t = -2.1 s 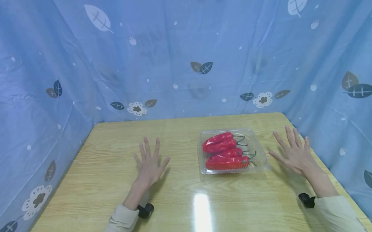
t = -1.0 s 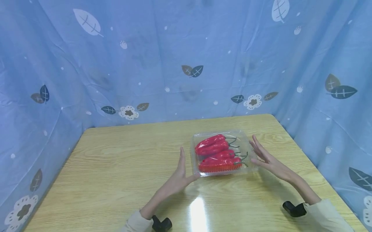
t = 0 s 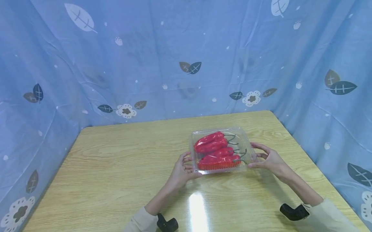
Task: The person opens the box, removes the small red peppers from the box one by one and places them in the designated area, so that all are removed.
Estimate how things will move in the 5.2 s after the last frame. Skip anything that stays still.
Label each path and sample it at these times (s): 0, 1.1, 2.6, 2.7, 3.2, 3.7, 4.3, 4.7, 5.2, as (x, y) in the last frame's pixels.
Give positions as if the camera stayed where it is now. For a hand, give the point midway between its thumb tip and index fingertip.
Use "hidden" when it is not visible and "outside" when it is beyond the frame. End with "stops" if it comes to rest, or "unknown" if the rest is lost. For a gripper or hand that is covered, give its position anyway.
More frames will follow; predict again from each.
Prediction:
left hand: (197, 163) (199, 163) (193, 164) (194, 163) (192, 161) (193, 155) (192, 123) (194, 125) (199, 126)
right hand: (252, 154) (253, 152) (252, 155) (251, 155) (248, 153) (253, 152) (252, 165) (255, 168) (262, 169)

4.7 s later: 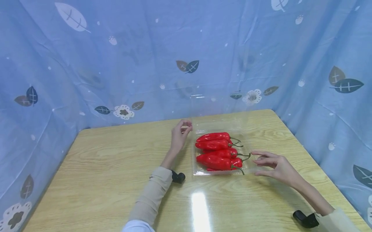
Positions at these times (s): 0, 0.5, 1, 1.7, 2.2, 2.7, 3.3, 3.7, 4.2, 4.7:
clear plastic clamshell box: (224, 147) (229, 148) (232, 149) (235, 151) (237, 155) stops
small red pepper: (214, 145) (214, 145) (214, 145) (214, 145) (214, 145) (214, 145) (214, 145) (214, 145) (235, 160) (234, 159)
left hand: (192, 125) (198, 126) (200, 128) (201, 132) (200, 136) (215, 141) (236, 154) (236, 157) (243, 158) (245, 157)
right hand: (256, 170) (263, 172) (269, 173) (275, 176) (280, 182) stops

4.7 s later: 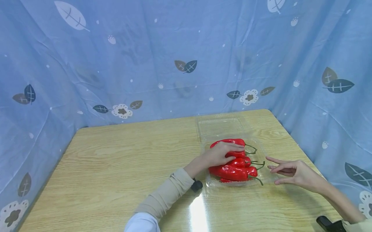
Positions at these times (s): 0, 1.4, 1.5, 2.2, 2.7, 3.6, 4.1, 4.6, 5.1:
small red pepper: (231, 153) (234, 154) (234, 154) (215, 150) (193, 149) (186, 136) (184, 133) (183, 131) (184, 130)
left hand: (242, 155) (247, 156) (246, 155) (226, 147) (203, 143) (191, 127) (188, 125) stops

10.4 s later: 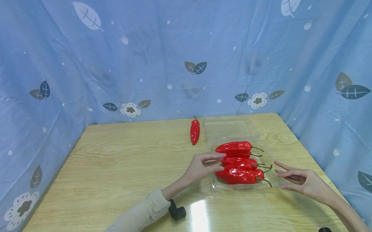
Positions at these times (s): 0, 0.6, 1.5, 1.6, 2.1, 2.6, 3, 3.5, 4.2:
small red pepper: (238, 176) (238, 176) (242, 177) (242, 177) (244, 176) (244, 179) (247, 178) (250, 177) (237, 167)
left hand: (225, 163) (245, 169) (262, 179) (263, 180) (263, 176) (261, 182) (263, 182) (266, 181) (253, 168)

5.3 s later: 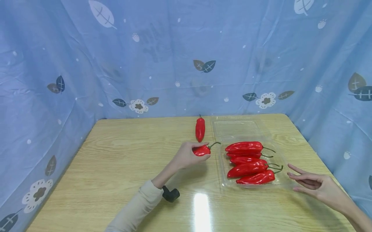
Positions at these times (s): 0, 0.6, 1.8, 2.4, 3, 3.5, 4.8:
small red pepper: (197, 153) (184, 149) (181, 128) (181, 127) (181, 126) (182, 128) (184, 129)
left hand: (211, 151) (195, 140) (184, 118) stops

